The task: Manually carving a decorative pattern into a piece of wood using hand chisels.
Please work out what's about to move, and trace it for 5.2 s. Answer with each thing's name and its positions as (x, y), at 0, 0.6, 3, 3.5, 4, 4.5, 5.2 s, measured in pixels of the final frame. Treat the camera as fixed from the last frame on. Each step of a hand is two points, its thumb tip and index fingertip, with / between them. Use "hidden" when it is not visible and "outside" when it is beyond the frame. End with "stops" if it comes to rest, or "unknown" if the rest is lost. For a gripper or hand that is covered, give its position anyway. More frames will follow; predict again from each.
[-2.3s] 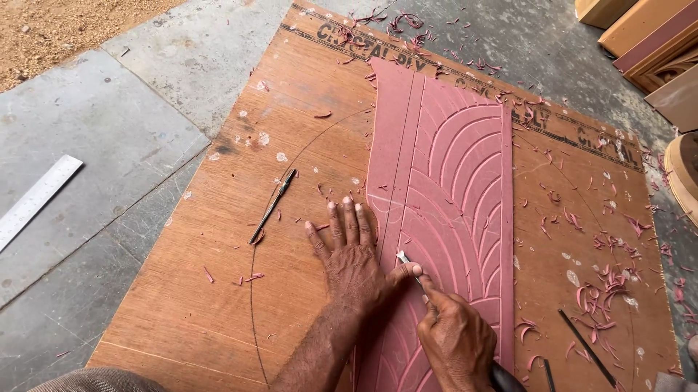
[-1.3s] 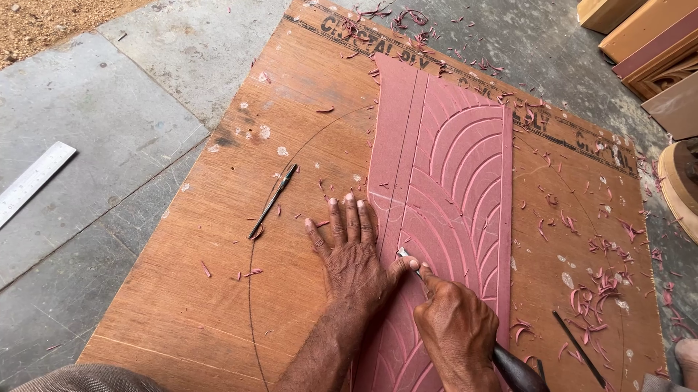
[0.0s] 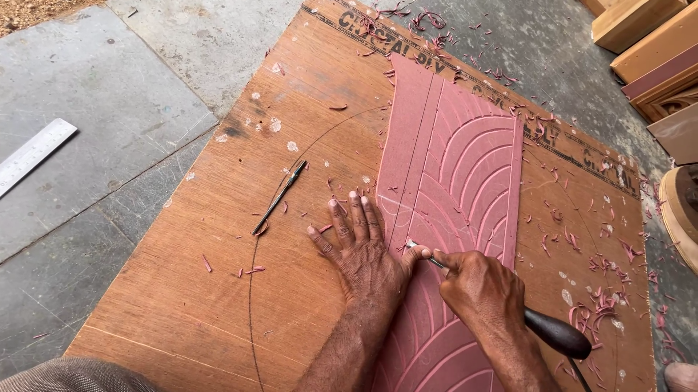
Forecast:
chisel with dark wooden handle: (496, 298) (503, 233) hidden hidden (486, 281) (479, 283) (480, 275)
left hand: (425, 245)/(365, 198) (428, 255)/(354, 205) (566, 389)/(523, 360) (299, 238)/(250, 174) (465, 246)/(411, 161) (461, 230)/(412, 162) (461, 225)/(411, 160)
right hand: (454, 272)/(444, 259) (472, 239)/(443, 234) outside outside (476, 289)/(461, 243) (470, 294)/(454, 250) (472, 285)/(453, 245)

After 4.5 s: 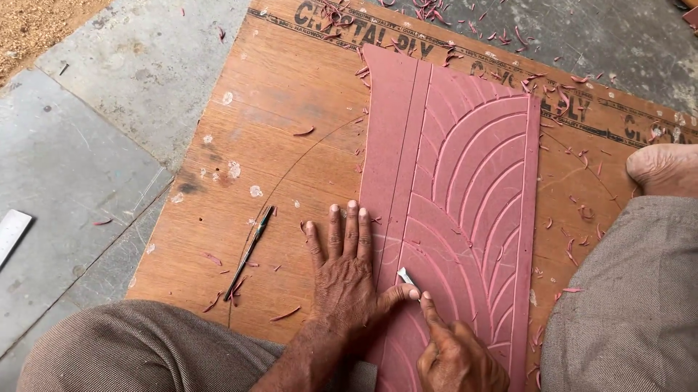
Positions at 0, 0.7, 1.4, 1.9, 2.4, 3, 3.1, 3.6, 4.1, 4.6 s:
chisel with dark wooden handle: (454, 336) (453, 331) (454, 321) (454, 322) (452, 322) (456, 314) (462, 312) (478, 303) (463, 306) (458, 299)
left hand: (420, 292)/(359, 211) (420, 286)/(358, 209) (416, 275)/(354, 208) (418, 280)/(355, 206) (416, 275)/(353, 206) (409, 262)/(348, 203) (409, 260)/(347, 202) (408, 252)/(342, 200) stops
right hand: (444, 349)/(426, 295) (443, 344)/(424, 292) (437, 328)/(423, 282) (444, 332)/(428, 291) (442, 332)/(427, 287) (436, 313)/(423, 275) (440, 304)/(425, 273) (446, 285)/(431, 261) (443, 305)/(426, 266) (436, 299)/(426, 257)

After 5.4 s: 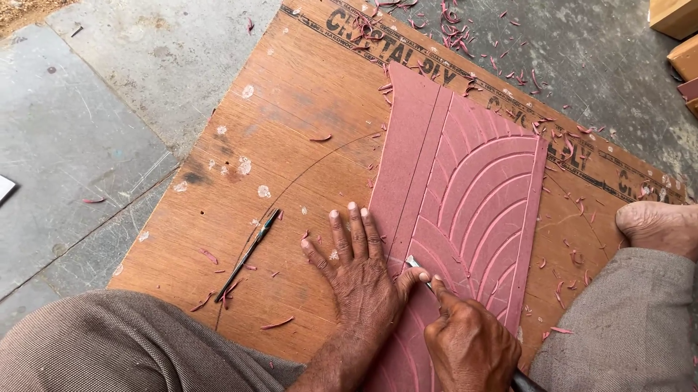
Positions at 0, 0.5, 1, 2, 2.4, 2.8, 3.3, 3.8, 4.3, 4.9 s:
chisel with dark wooden handle: (476, 330) (482, 328) (487, 315) (467, 307) (466, 301) (469, 293) (477, 284) (488, 278) (511, 222) (477, 291)
left hand: (425, 270)/(362, 212) (425, 265)/(360, 211) (425, 256)/(354, 209) (436, 258)/(367, 180) (436, 254)/(367, 177) (435, 246)/(366, 175) (432, 237)/(361, 170) (428, 228)/(359, 168) (433, 229)/(353, 170) (438, 229)/(373, 154)
right hand: (451, 317)/(440, 282) (452, 307)/(439, 277) (453, 288)/(442, 265) (446, 298)/(441, 261) (445, 297)/(438, 254) (449, 282)/(439, 251) (447, 267)/(441, 249) (451, 256)/(446, 241) (468, 224)/(446, 217) (455, 270)/(448, 246)

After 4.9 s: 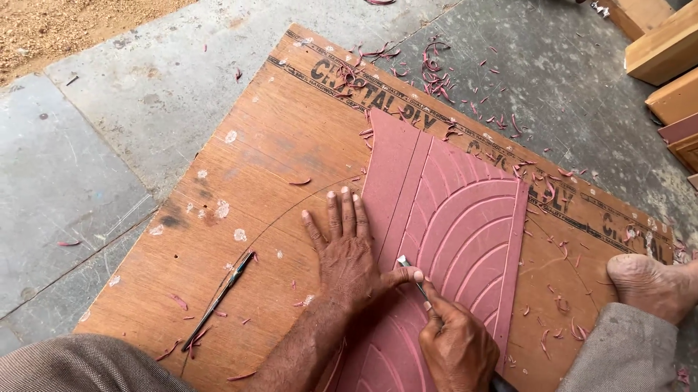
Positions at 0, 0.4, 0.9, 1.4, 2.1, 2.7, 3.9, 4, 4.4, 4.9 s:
chisel with dark wooden handle: (458, 333) (458, 327) (461, 322) (467, 312) (484, 290) (508, 243) (468, 291) (467, 289) (470, 284) (471, 281)
left hand: (415, 269)/(351, 195) (421, 276)/(354, 194) (421, 271)/(354, 194) (417, 259)/(352, 191) (416, 242)/(346, 185) (413, 257)/(339, 190) (428, 238)/(361, 169) (428, 237)/(362, 169) (427, 231)/(362, 169) (426, 230)/(362, 168)
right hand: (435, 311)/(429, 285) (435, 312)/(427, 277) (436, 303)/(427, 276) (434, 287)/(428, 267) (442, 263)/(433, 251) (455, 232)/(441, 221) (441, 271)/(435, 251) (441, 270)/(434, 249) (440, 264)/(432, 244) (437, 258)/(433, 246)

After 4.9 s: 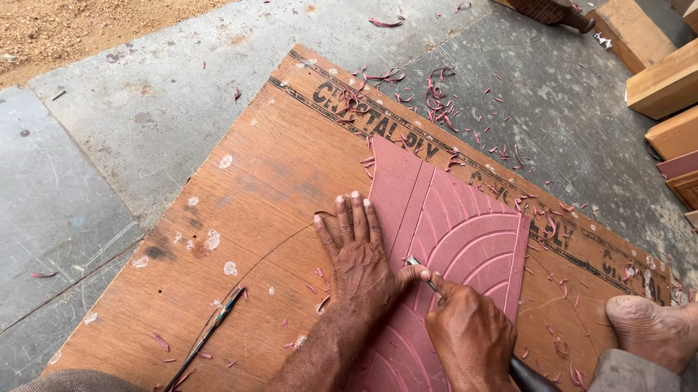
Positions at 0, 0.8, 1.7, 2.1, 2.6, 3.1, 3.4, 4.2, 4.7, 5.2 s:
chisel with dark wooden handle: (479, 330) (474, 324) (483, 315) (504, 295) (505, 260) (486, 317) (485, 317) (493, 310) (501, 300) (524, 260)
left hand: (432, 272)/(365, 202) (432, 268)/(364, 199) (429, 257)/(353, 196) (429, 248)/(349, 198) (430, 274)/(353, 201) (451, 266)/(369, 182) (447, 262)/(369, 179) (448, 249)/(370, 176) (445, 243)/(368, 173) (451, 234)/(363, 171)
right hand: (443, 302)/(439, 287) (446, 303)/(437, 278) (448, 284)/(441, 267) (462, 271)/(448, 255) (470, 255)/(446, 235) (456, 286)/(453, 268) (453, 286)/(453, 273) (460, 278)/(453, 261) (463, 270)/(454, 251) (483, 249)/(462, 233)

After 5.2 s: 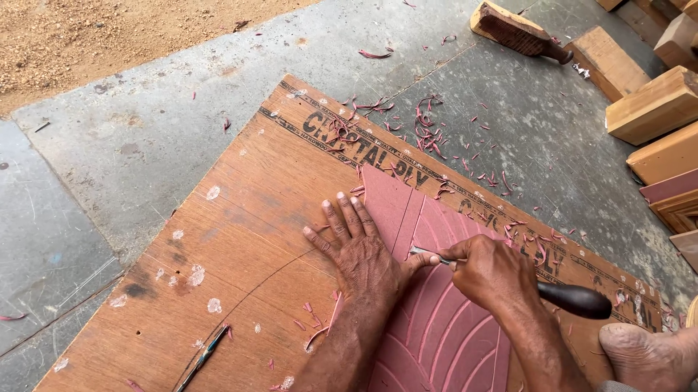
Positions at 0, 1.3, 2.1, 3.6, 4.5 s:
chisel with dark wooden handle: (509, 281) (487, 304) (492, 295) (489, 291) (495, 279)
left hand: (437, 257)/(349, 197) (437, 246)/(360, 184) (433, 239)/(357, 180) (407, 206)/(344, 176) (432, 230)/(355, 181)
right hand: (469, 271)/(448, 255) (453, 275)/(445, 258) (455, 265)/(444, 248) (458, 255)/(451, 243) (458, 256)/(446, 237)

